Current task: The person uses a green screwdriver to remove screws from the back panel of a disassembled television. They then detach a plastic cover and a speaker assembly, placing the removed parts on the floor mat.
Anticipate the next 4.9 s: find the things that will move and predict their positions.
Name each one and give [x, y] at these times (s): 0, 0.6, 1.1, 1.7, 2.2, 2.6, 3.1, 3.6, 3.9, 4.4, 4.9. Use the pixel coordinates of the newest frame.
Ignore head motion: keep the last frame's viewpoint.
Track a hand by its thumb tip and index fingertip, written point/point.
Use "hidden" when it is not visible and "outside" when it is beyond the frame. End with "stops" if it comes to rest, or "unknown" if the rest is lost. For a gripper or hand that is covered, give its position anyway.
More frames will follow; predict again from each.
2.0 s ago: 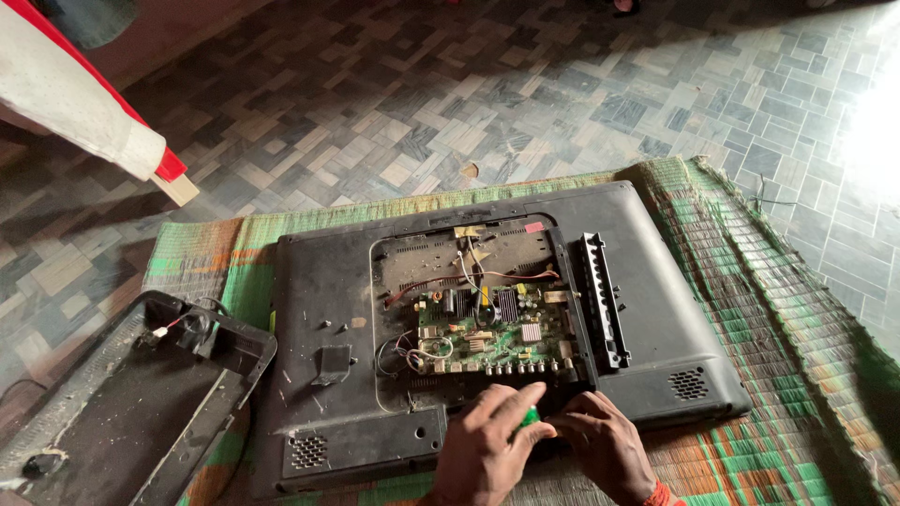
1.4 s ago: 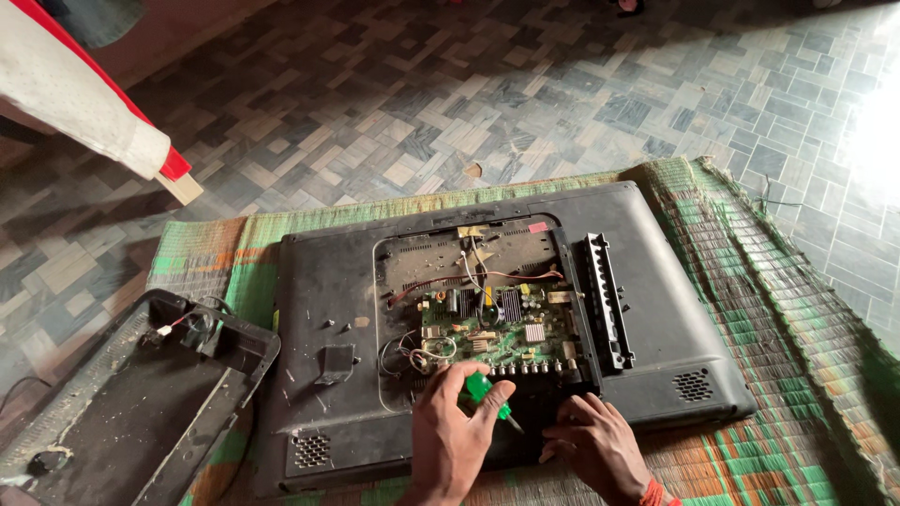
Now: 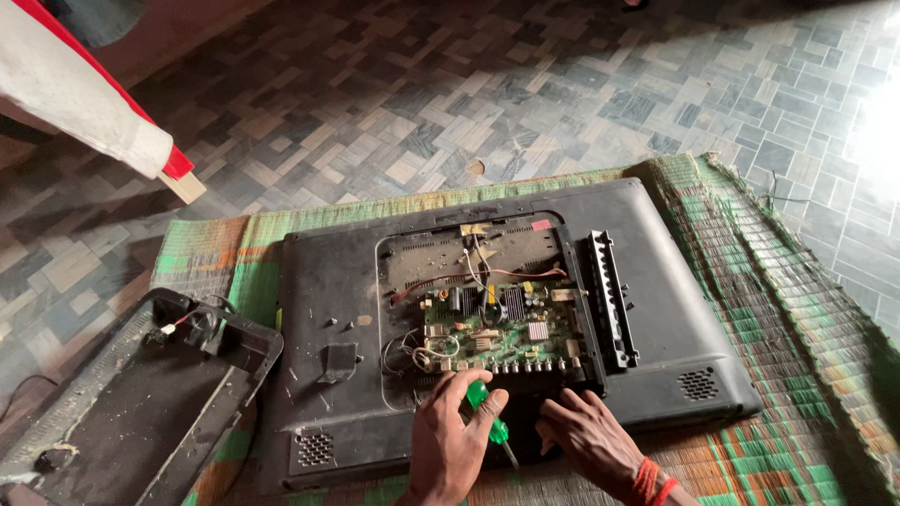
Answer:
green-handled screwdriver: [495, 426] [497, 434] [497, 436] [498, 439] [498, 439] [494, 441] [448, 398] [387, 422] [370, 380] [362, 360] [361, 367]
left hand: [504, 387]/[487, 379] [507, 399]/[489, 383] [508, 402]/[491, 389] [512, 405]/[492, 392] [510, 403]/[495, 391] [504, 388]/[501, 378] [473, 386]/[460, 383] [393, 343]/[388, 335] [373, 322]/[375, 317] [360, 312]/[363, 305] [361, 319]/[362, 313]
right hand: [554, 442]/[551, 439] [551, 447]/[548, 441] [556, 449]/[552, 436] [546, 441]/[558, 441] [546, 437]/[543, 427] [550, 385]/[533, 395] [476, 379]/[475, 370] [408, 336]/[403, 331] [394, 313]/[391, 312] [385, 313]/[378, 309] [389, 321]/[379, 316]

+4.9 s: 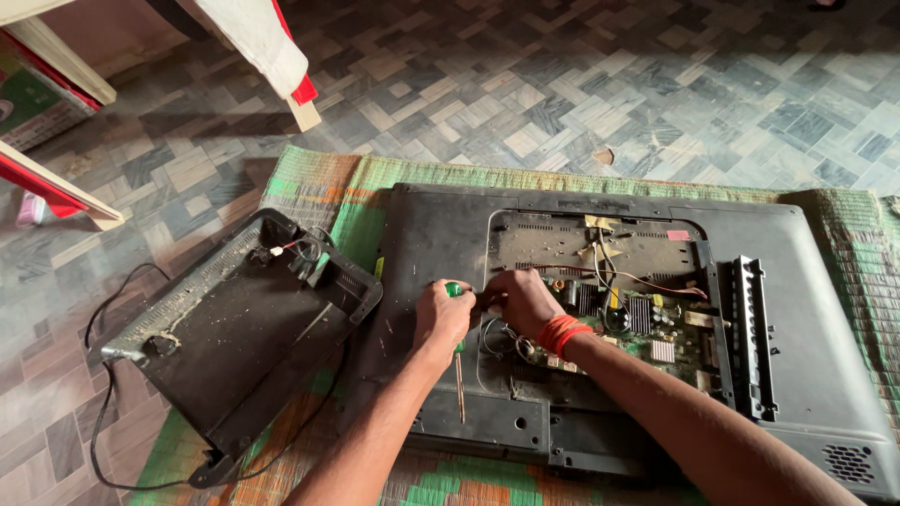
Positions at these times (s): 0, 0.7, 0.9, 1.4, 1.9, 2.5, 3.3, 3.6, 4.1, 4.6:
green-handled screwdriver: [457, 346] [460, 356] [467, 364] [556, 399] [540, 457] [539, 476] [570, 475] [564, 494] outside outside
small black speaker assembly: hidden hidden hidden hidden [604, 485] [607, 488] [603, 489] [601, 505] outside outside
left hand: [468, 297]/[467, 290] [474, 303]/[476, 295] [488, 321]/[497, 310] [542, 415]/[559, 405] [560, 458]/[580, 448] [549, 462]/[564, 464] [543, 467]/[558, 465] [547, 480]/[569, 474] outside outside
right hand: [494, 306]/[486, 298] [508, 292]/[501, 285] [523, 304]/[512, 294] [598, 429]/[587, 422] [629, 493]/[614, 458] outside/[626, 479] outside/[636, 490] outside/[634, 485] [646, 488]/[628, 464] [651, 477]/[628, 456]

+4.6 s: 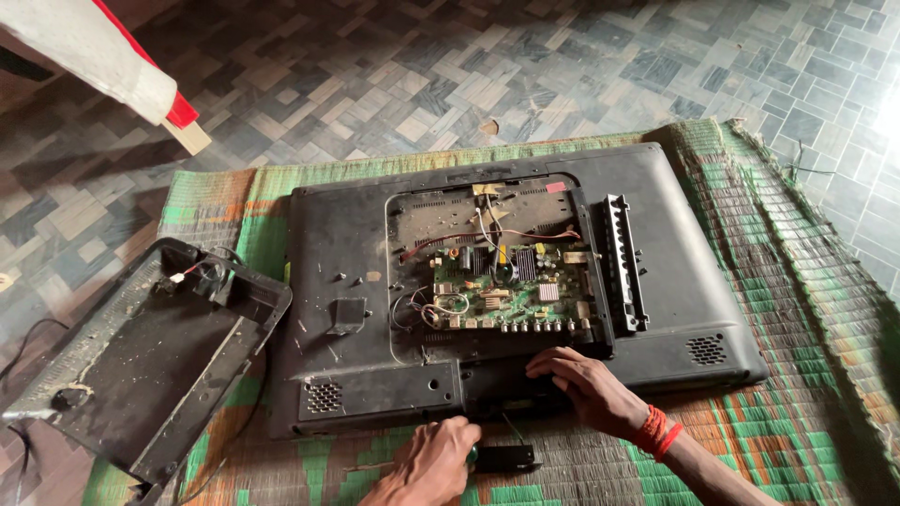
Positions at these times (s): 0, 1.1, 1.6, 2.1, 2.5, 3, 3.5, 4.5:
green-handled screwdriver: [468, 457] [477, 394] [484, 358] [451, 300] [349, 268] [276, 278] [262, 278] [296, 256]
large black plastic cover: [152, 360] [152, 360] [152, 360] [152, 360] [152, 360] [152, 360] [141, 369] [71, 393]
left hand: [453, 452]/[460, 447] [492, 335]/[495, 346] [491, 321]/[495, 331] [427, 282]/[414, 270] [325, 260]/[306, 246] [251, 281]/[235, 264] [275, 338]/[255, 310] [217, 316]/[182, 301]
right hand: [556, 384]/[534, 372] [501, 426]/[486, 347] [502, 393]/[488, 335] [459, 319]/[461, 296] [366, 287]/[353, 256] [298, 290]/[281, 263] [287, 296]/[282, 266] [323, 272]/[323, 248]

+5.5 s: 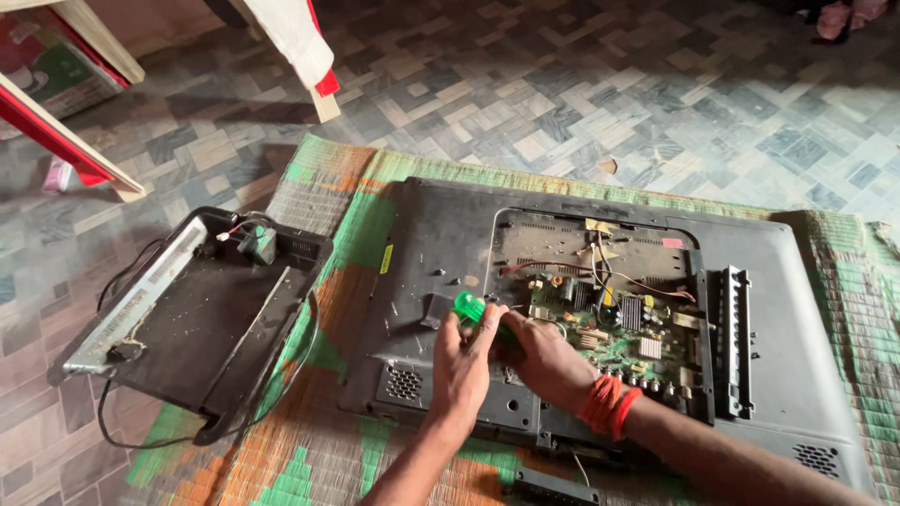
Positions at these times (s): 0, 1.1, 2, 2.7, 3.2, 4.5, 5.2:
green-handled screwdriver: [489, 320] [358, 320] [360, 336] [468, 446] [470, 448] [485, 455] [352, 349]
left hand: [492, 309]/[487, 317] [376, 320]/[353, 328] [377, 337]/[352, 345] [455, 427]/[455, 411] [497, 461]/[504, 436] [517, 483]/[498, 474] [367, 346]/[345, 354]
right hand: [495, 346]/[493, 323] [474, 445]/[474, 370] [487, 449]/[477, 381] [492, 455]/[481, 385] [513, 402]/[480, 387] [502, 403]/[482, 383] [464, 456]/[459, 372]

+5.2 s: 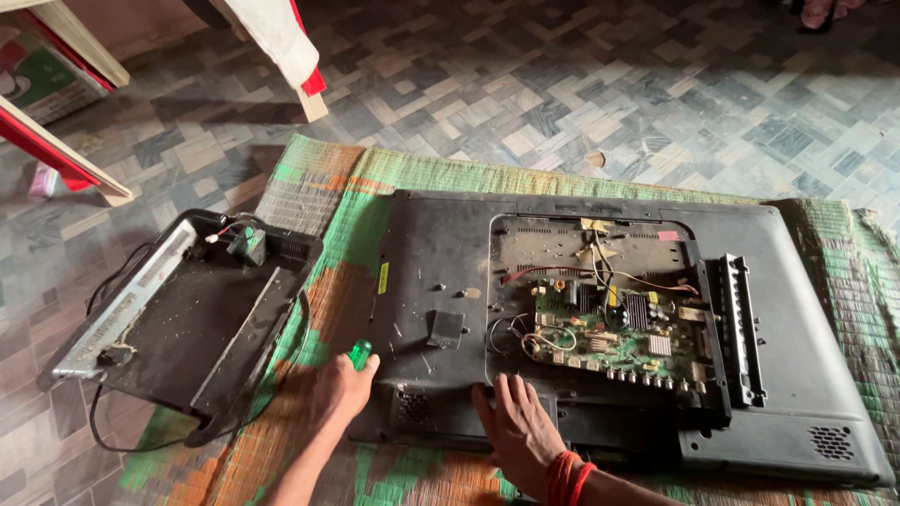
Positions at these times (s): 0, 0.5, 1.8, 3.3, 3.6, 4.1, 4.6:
green-handled screwdriver: [360, 358] [367, 369] [371, 367] [368, 440] [372, 471] [389, 444] [474, 425]
left hand: [375, 355]/[352, 364] [382, 368]/[356, 379] [383, 366]/[379, 352] [393, 436]/[374, 426] [389, 477]/[376, 467] [397, 444]/[389, 428] [488, 427]/[474, 420]
right hand: [482, 463]/[473, 379] [500, 472]/[486, 397] [428, 451]/[443, 399] [426, 451]/[445, 397] [427, 452]/[447, 399] [439, 467]/[447, 404] [560, 457]/[512, 403]

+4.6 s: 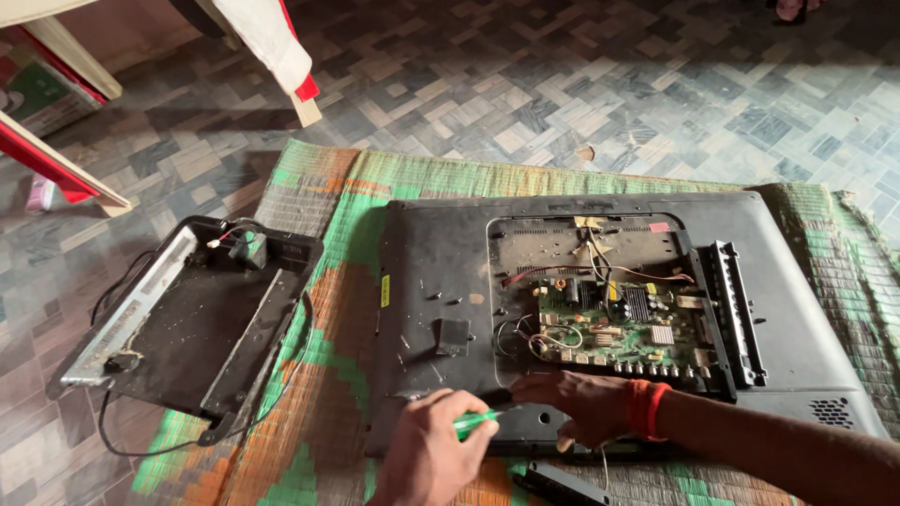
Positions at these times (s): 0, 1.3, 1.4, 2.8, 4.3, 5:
green-handled screwdriver: [478, 419] [537, 469] [538, 470] [518, 459] [431, 379] [394, 374]
left hand: [492, 420]/[477, 414] [543, 473]/[538, 458] [543, 473]/[539, 458] [528, 485]/[521, 469] [441, 409]/[448, 414] [410, 389]/[389, 397]
right hand: [561, 448]/[513, 397] [558, 435]/[530, 396] [559, 438]/[533, 397] [550, 449]/[534, 391] [545, 463]/[530, 379] [545, 459]/[528, 380]

